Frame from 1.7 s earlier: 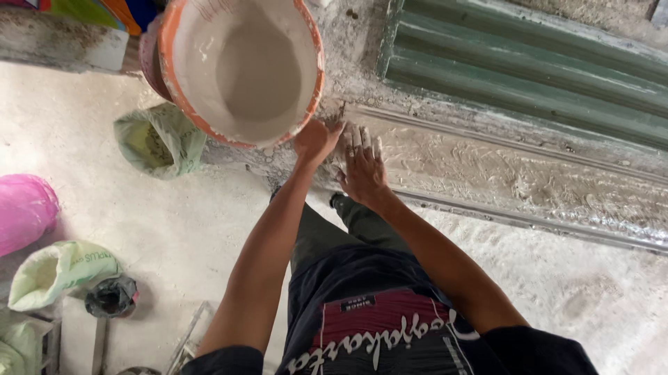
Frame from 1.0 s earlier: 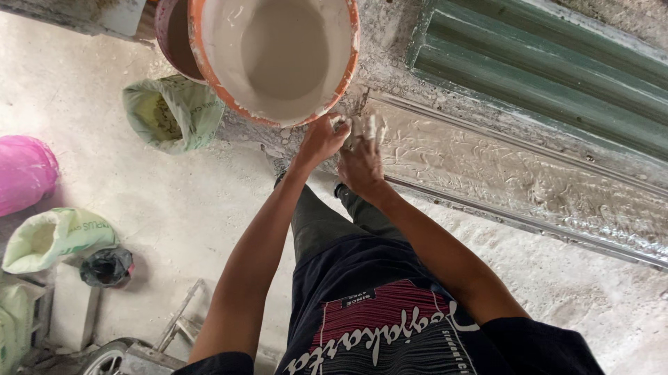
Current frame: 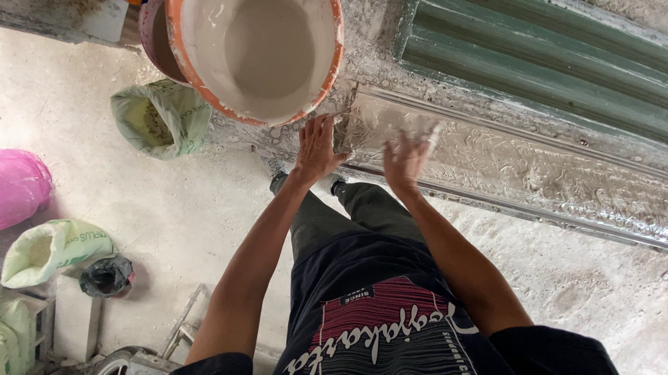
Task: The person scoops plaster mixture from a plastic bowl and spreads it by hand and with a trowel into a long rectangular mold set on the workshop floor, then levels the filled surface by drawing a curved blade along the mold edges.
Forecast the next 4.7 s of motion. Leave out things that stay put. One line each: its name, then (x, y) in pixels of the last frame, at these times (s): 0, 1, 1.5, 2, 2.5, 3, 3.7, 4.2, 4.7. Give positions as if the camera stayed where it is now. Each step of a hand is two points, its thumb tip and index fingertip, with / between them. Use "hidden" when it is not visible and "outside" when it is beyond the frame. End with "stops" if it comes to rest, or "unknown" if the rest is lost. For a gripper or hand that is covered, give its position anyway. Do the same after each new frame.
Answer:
orange plastic bucket: (255, 47) (255, 47) (255, 47) (255, 47) (266, 22) (257, 25) (267, 33) (265, 39) (262, 38)
left hand: (349, 159)/(333, 116) (348, 157)/(332, 115) (323, 143)/(301, 111) (254, 125)/(237, 109) (216, 32)/(215, 23) (221, 33)/(224, 17) (224, 38)/(229, 26) (221, 38)/(228, 30) (217, 36)/(225, 28)
right hand: (388, 140)/(391, 131) (413, 174)/(433, 155) (439, 104)/(441, 105) (380, 115)/(377, 101) (233, 58)/(213, 40) (284, 72)/(280, 62) (278, 97)/(279, 90) (278, 103)/(280, 98) (276, 100)/(280, 98)

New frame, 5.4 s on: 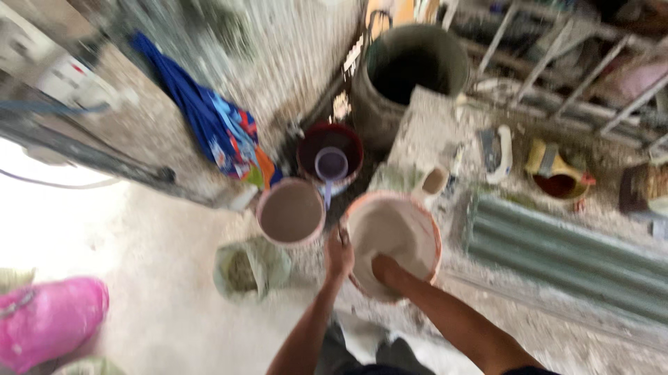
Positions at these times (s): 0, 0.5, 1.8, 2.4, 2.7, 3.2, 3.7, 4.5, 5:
left hand: (343, 227)/(342, 220) (341, 222)/(342, 218) (338, 233)/(334, 227) (336, 237)/(332, 231) (335, 241)/(334, 236) (337, 241)/(338, 239) (339, 238)/(339, 233) (341, 230)/(341, 224) (339, 225)/(343, 218)
right hand: (373, 276)/(374, 275) (357, 258)/(359, 257) (384, 256)/(384, 253) (365, 260)/(364, 256) (386, 279)/(385, 274) (388, 279)/(387, 273) (384, 289)/(382, 285) (379, 232)/(379, 228) (358, 220)/(361, 214)

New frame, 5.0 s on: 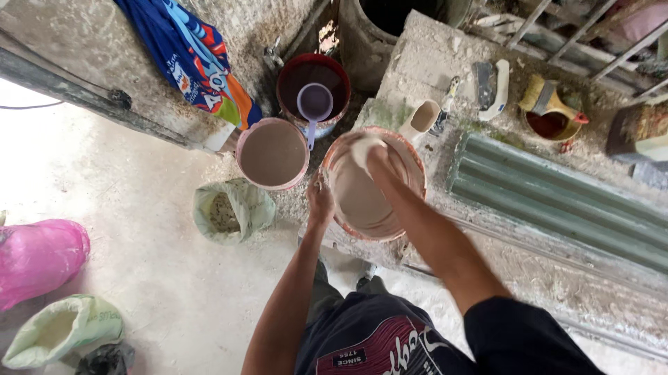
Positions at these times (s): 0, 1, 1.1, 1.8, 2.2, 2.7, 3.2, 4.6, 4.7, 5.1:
orange plastic bucket: (373, 183) (375, 190) (374, 189) (379, 193) (379, 198) (388, 208) (457, 235) outside outside outside
left hand: (321, 162)/(326, 156) (333, 171)/(321, 172) (332, 174)/(318, 173) (347, 188)/(338, 196) (354, 199)/(347, 202) (371, 214)/(366, 220) (452, 239)/(446, 243) outside outside outside
right hand: (342, 158)/(346, 152) (336, 183)/(345, 177) (343, 172)/(351, 167) (411, 191)/(416, 190) (404, 194)/(411, 198) (412, 195)/(418, 196) (476, 220)/(478, 222) outside outside outside

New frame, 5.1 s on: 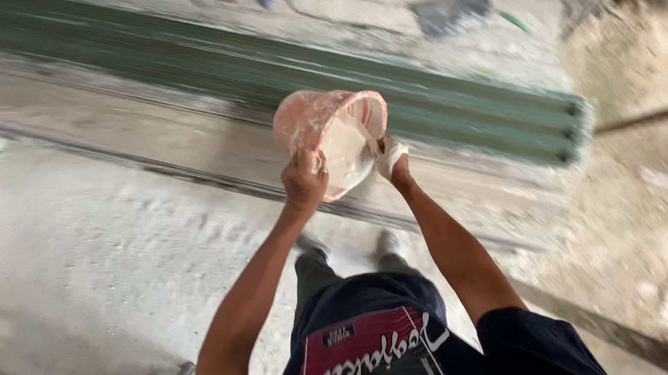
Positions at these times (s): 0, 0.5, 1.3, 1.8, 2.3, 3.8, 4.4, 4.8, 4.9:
orange plastic bucket: (331, 141) (489, 177) (483, 169) (296, 123) (84, 70) outside outside outside outside
left hand: (318, 150)/(312, 155) (476, 181)/(473, 185) (470, 185)/(466, 186) (275, 148)/(268, 144) (67, 102)/(56, 104) outside outside outside outside
right hand: (367, 138)/(377, 147) (519, 182)/(521, 189) (507, 187)/(506, 192) (333, 135)/(336, 143) (132, 90)/(153, 94) outside outside outside outside

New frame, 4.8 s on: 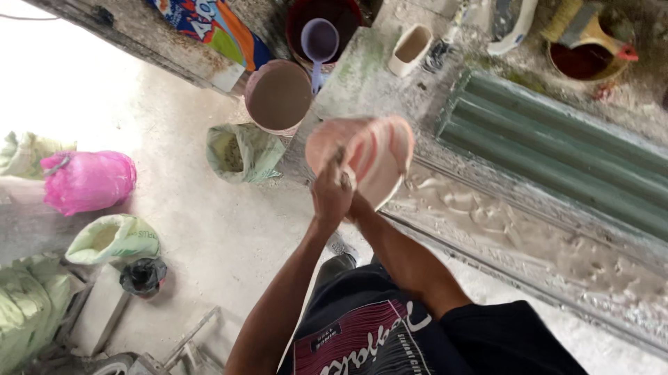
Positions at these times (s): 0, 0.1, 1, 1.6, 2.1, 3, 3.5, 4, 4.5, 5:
orange plastic bucket: (360, 162) (357, 149) (327, 156) (354, 160) (360, 165) (370, 173) (374, 175) (342, 145) (324, 151) (341, 147)
left hand: (342, 167)/(338, 145) (329, 157)/(321, 132) (284, 171)/(281, 164) (308, 145)/(306, 130) (323, 150)/(325, 137) (345, 156)/(349, 140) (348, 166)/(354, 147) (289, 140)/(292, 132) (275, 169)/(278, 162) (299, 141)/(292, 126)
right hand: (313, 172)/(309, 170) (317, 165)/(315, 164) (526, 208)/(524, 212) (371, 164)/(374, 161) (342, 159)/(347, 159) (341, 154)/(345, 157) (336, 169)/(339, 175) (375, 175)/(373, 191) (404, 158)/(400, 166) (383, 155)/(384, 162)

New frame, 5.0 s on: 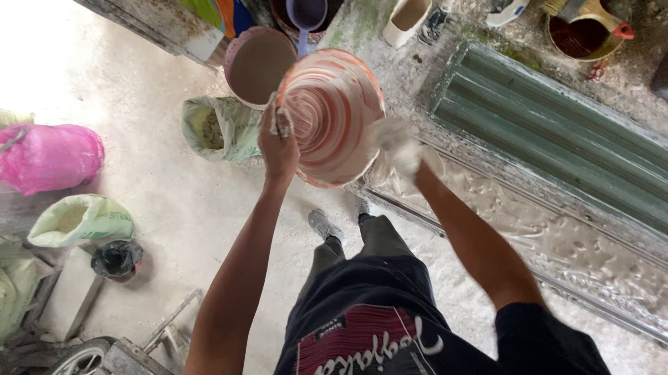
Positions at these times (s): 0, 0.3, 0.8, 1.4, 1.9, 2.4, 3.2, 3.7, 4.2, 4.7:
orange plastic bucket: (328, 118) (336, 128) (334, 113) (322, 134) (342, 143) (343, 152) (349, 159) (351, 153) (351, 153) (336, 132)
left hand: (282, 110)/(275, 94) (300, 113)/(296, 96) (299, 107)/(293, 89) (273, 134)/(268, 119) (297, 119)/(298, 104) (298, 133)/(298, 121) (315, 148)/(318, 129) (332, 142)/(331, 122) (328, 135)/(323, 119) (288, 112)/(284, 101)
right hand: (372, 127)/(372, 134) (331, 105)/(335, 109) (310, 149)/(311, 150) (429, 109)/(419, 122) (335, 126)/(335, 124) (323, 131)/(324, 128) (333, 157)/(333, 155) (297, 177)/(296, 177) (346, 158)/(345, 160) (399, 161)/(394, 164)

